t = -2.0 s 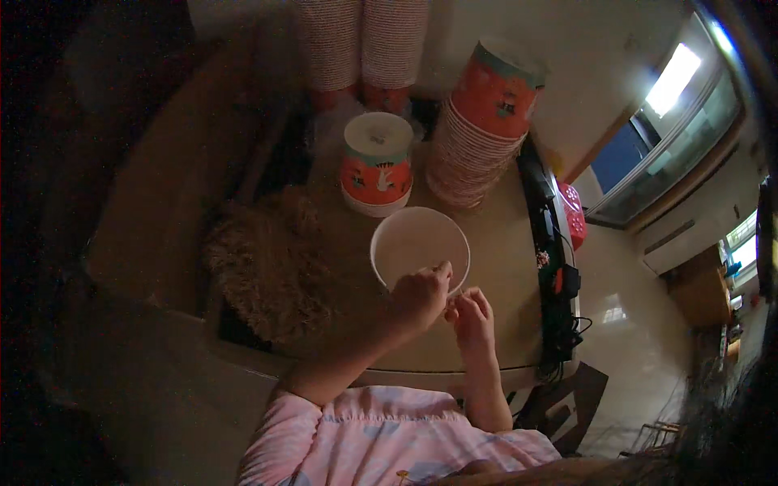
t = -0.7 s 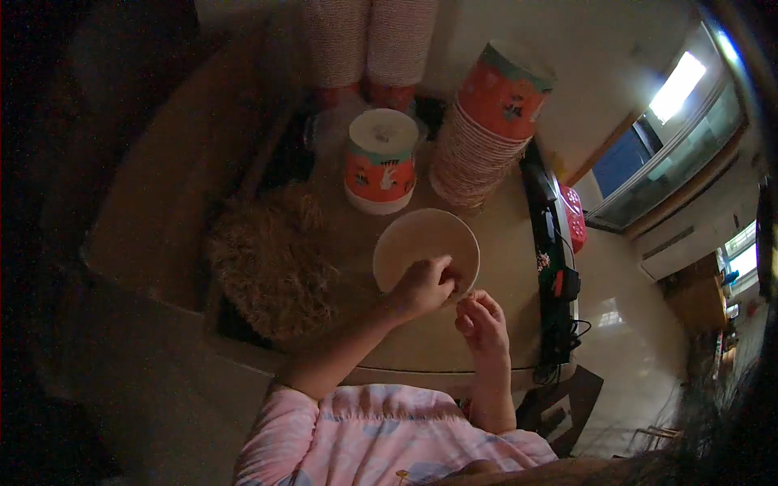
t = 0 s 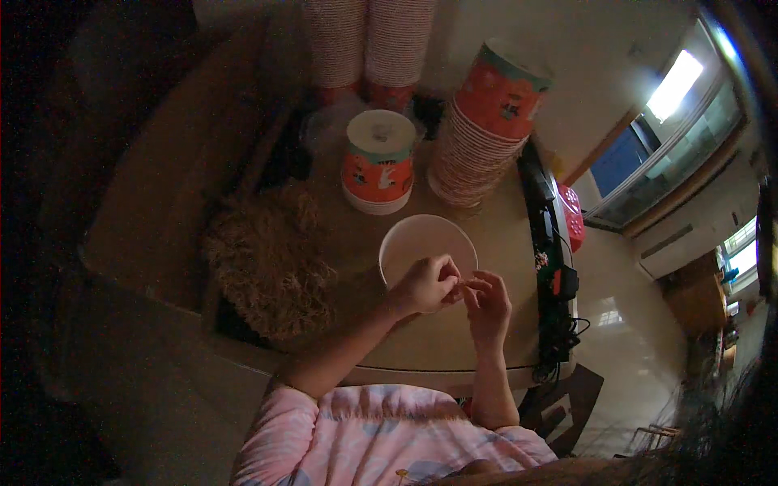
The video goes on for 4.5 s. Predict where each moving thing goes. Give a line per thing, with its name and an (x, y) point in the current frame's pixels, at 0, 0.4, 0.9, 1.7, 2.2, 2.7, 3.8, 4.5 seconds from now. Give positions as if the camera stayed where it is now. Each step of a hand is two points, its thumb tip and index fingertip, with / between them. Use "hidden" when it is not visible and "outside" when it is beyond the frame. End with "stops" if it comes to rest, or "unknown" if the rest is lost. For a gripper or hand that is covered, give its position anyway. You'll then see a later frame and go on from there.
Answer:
orange paper bucket with white inside: (428, 261) (426, 267) (422, 273) (416, 276) (417, 276) (419, 278) (416, 283) (414, 287)
piece of twine: (462, 283) hidden hidden (467, 295) (468, 297) (463, 303) hidden hidden
left hand: (456, 281)/(454, 280) (449, 281)/(449, 280) (455, 293)/(458, 282) (462, 299)/(459, 296) (465, 300)/(460, 297) (465, 291)/(455, 308) (455, 285)/(451, 299) (451, 290)/(447, 297)
right hand: (465, 289)/(474, 274) (457, 293)/(467, 276) (467, 295)/(480, 282) (482, 299)/(484, 295) (484, 299)/(484, 302) (463, 311)/(465, 309) (448, 313)/(451, 309) (445, 311)/(446, 306)

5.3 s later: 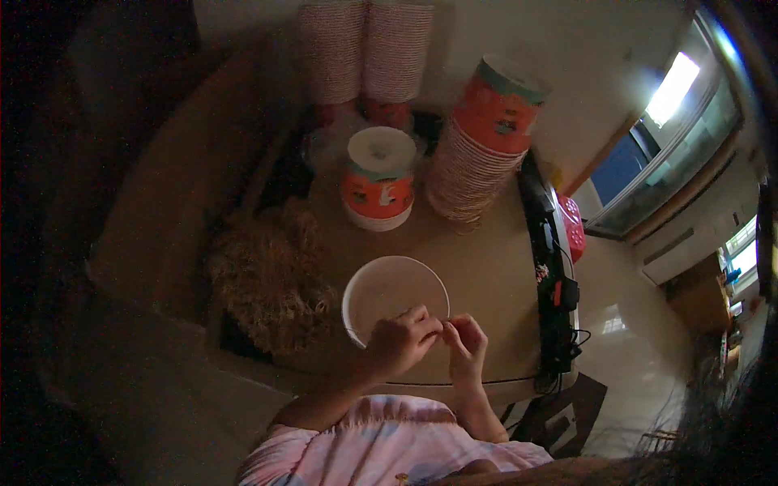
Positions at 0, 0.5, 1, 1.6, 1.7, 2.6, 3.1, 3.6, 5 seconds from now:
piece of twine: (440, 322) (440, 325) (440, 328) (437, 326) (438, 325) (440, 325) (440, 326) (437, 328) (421, 322)
left hand: (435, 336)/(434, 332) (436, 335)/(434, 329) (435, 335)/(433, 328) (433, 329)/(431, 325) (432, 330)/(430, 325) (434, 332)/(431, 329) (433, 333)/(431, 329) (433, 329)/(429, 326) (413, 324)/(411, 320)
right hand: (447, 325)/(446, 325) (445, 334)/(443, 327) (443, 333)/(448, 329) (446, 331)/(442, 330) (445, 331)/(442, 329) (446, 327)/(444, 326) (443, 332)/(440, 331) (444, 333)/(441, 332) (429, 329)/(429, 321)

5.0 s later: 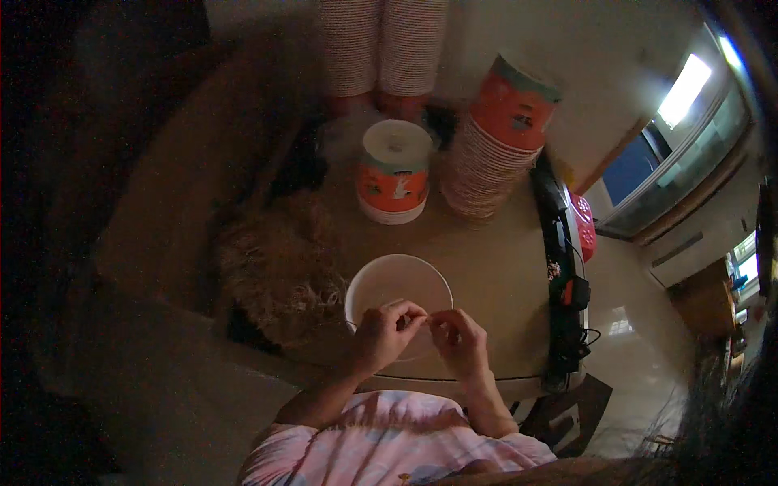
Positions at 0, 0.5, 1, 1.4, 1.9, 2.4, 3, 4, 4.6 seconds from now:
orange paper bucket with white inside: (399, 305) (399, 305) (399, 305) (399, 305) (399, 305) (399, 305) (399, 305) (404, 306) (419, 295)
piece of twine: (429, 318) (428, 320) (428, 319) (426, 318) (430, 317) (431, 320) (430, 323) (443, 320) (430, 290)
left hand: (421, 320)/(418, 316) (428, 322)/(427, 314) (415, 323)/(413, 316) (418, 321)/(422, 310) (421, 322)/(419, 318) (428, 316)/(425, 312) (426, 313)/(422, 313) (425, 325)/(424, 326) (385, 300)/(395, 305)
right hand: (437, 325)/(437, 317) (436, 326)/(438, 319) (443, 323)/(444, 321) (435, 325)/(437, 319) (440, 324)/(445, 320) (436, 328)/(438, 321) (437, 327)/(439, 325) (457, 322)/(461, 318) (477, 286)/(478, 285)

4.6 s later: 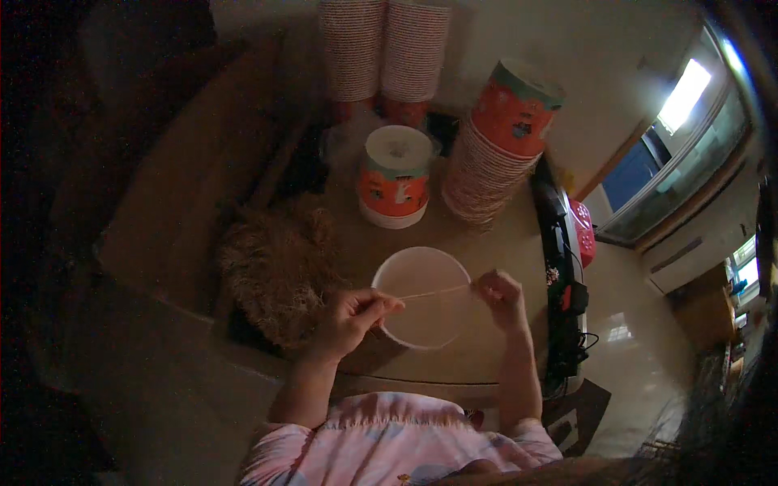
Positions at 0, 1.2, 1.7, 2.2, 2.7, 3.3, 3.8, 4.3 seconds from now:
orange paper bucket with white inside: (422, 296) (422, 274) (429, 287) (418, 275) (455, 265) (447, 258) (450, 262) (450, 264)
piece of twine: (432, 293) (412, 345) (418, 297) (422, 302) (463, 297) (468, 288) (471, 293) (477, 294)
left hand: (388, 302)/(398, 307) (419, 313)/(419, 307) (422, 294)/(424, 286) (417, 301)/(419, 290) (455, 292)/(459, 281) (462, 291)/(463, 282) (464, 295)/(465, 285) (467, 297)/(479, 286)
right hand: (478, 291)/(478, 290) (417, 420)/(408, 414) (443, 323)/(442, 322) (441, 311)/(444, 308) (467, 304)/(469, 298) (481, 294)/(484, 291) (473, 301)/(477, 298) (482, 302)/(480, 303)

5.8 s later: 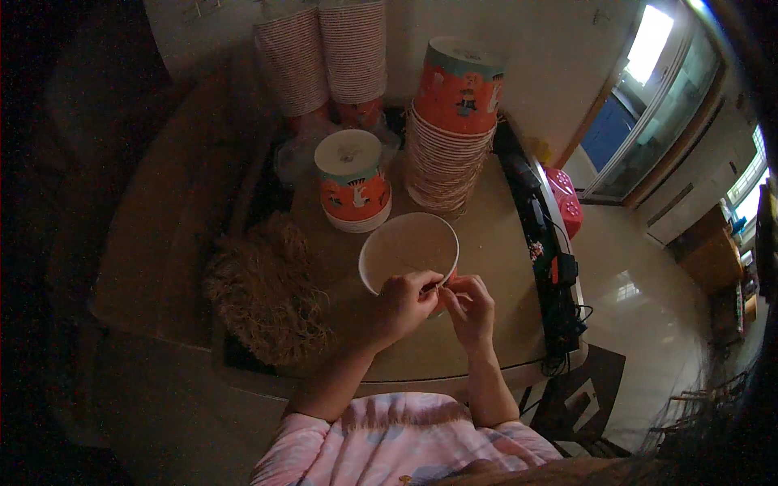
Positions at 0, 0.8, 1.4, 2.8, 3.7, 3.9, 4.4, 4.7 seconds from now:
orange paper bucket with white inside: (408, 260) (408, 262) (401, 269) (399, 276) stops
piece of twine: (440, 287) (438, 294) (438, 302) (437, 312) (431, 311) stops
left hand: (435, 293)/(440, 278) (435, 296)/(436, 289) (431, 295)/(429, 293) (436, 311)/(431, 303) (428, 317)/(425, 311) (430, 321)/(428, 313) (433, 323)/(427, 318) (426, 311)/(421, 291)
right hand: (445, 291)/(448, 289) (443, 300)/(447, 298) (445, 303)/(447, 301) (468, 299)/(469, 304) (440, 317)/(441, 304) (444, 320)/(441, 312) (443, 313)/(445, 312) (458, 297)/(458, 294)

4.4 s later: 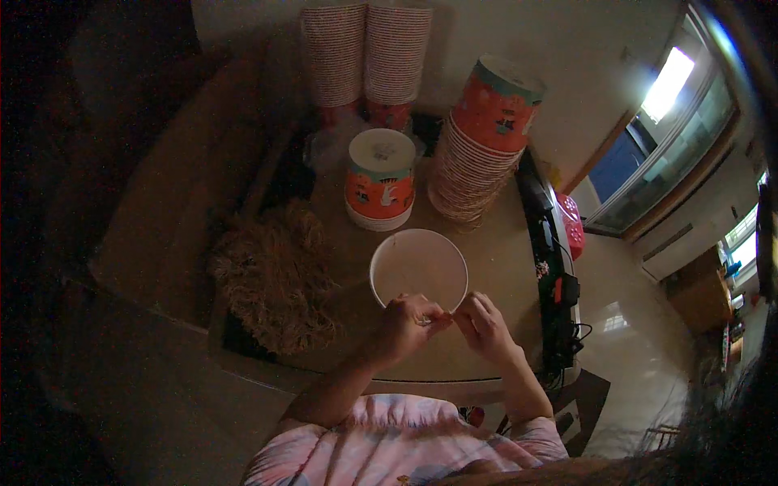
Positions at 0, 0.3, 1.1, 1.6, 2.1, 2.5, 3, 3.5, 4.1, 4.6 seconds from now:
orange paper bucket with white inside: (418, 276) (418, 276) (415, 283) (411, 285) (413, 283) (409, 290) (404, 294) (396, 293) stops
piece of twine: (447, 316) (447, 311) (413, 309) (441, 308) (442, 311) (439, 311) stops
left hand: (447, 324)/(442, 319) (441, 312)/(437, 293) (390, 291)/(370, 298) (437, 328)/(429, 321) (427, 326)/(426, 324) (425, 325)/(429, 323) (418, 329)/(423, 322) (429, 323)/(427, 324) (426, 313)/(430, 316) (425, 316)/(428, 308)
right hand: (457, 316)/(460, 314) (473, 302)/(474, 299) (454, 300)/(454, 297) (451, 307)/(449, 304) (450, 302)/(446, 300) (448, 301)/(446, 300) (444, 301)/(440, 300) (441, 317)/(442, 316) stops

